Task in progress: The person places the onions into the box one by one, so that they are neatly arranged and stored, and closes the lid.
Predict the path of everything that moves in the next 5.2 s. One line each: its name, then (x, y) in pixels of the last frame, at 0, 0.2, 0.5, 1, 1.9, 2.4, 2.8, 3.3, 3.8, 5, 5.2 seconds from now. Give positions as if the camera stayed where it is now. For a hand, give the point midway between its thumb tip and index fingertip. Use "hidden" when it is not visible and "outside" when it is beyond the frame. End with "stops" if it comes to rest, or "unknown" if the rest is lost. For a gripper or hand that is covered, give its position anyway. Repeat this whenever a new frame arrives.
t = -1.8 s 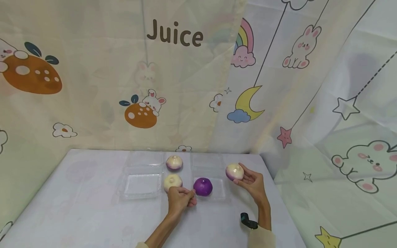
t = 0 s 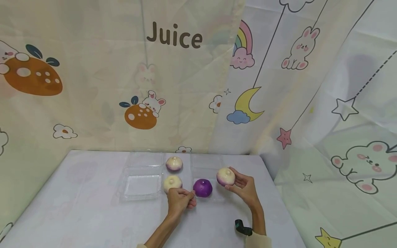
white and purple onion: (226, 177) (225, 178) (225, 180) (223, 182) (221, 184) (221, 184) (220, 184) stops
right hand: (230, 178) (229, 179) (228, 181) (226, 182) (223, 185) (223, 185) (223, 185) (222, 186) stops

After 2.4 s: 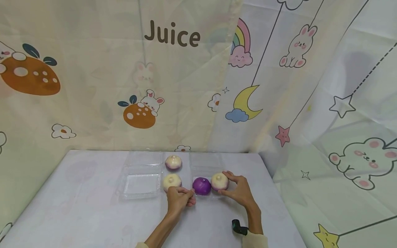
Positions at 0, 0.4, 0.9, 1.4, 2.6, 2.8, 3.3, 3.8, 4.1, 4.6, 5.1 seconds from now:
right hand: (222, 184) (222, 183) (221, 184) (220, 186) (219, 186) (219, 186) (219, 185) (220, 186) (220, 186) (222, 182) (230, 167)

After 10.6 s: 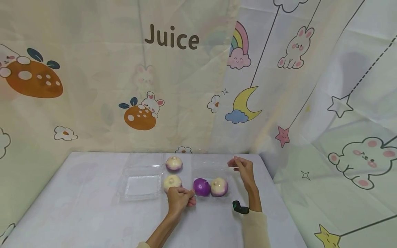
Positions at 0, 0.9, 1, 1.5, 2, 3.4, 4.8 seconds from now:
right hand: (234, 160) (234, 166) (234, 167) (233, 168) (233, 170) (231, 175) (231, 176)

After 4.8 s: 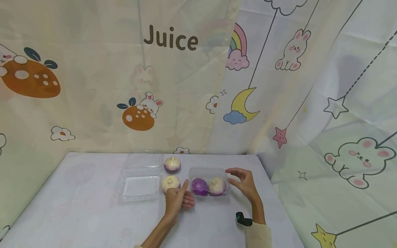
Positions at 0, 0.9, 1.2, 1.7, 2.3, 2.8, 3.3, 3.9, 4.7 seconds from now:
right hand: (229, 177) (229, 178) (229, 178) (231, 176) (235, 181) (232, 194) (231, 197) stops

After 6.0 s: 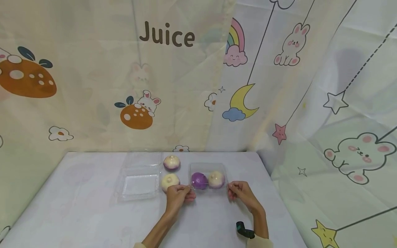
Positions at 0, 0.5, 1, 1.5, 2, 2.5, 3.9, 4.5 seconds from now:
left hand: (192, 189) (192, 188) (192, 185) (193, 183) (193, 183) (192, 187) (130, 173) (112, 179)
right hand: (229, 190) (229, 186) (228, 183) (228, 182) (228, 181) (230, 181) (230, 171) (223, 170)

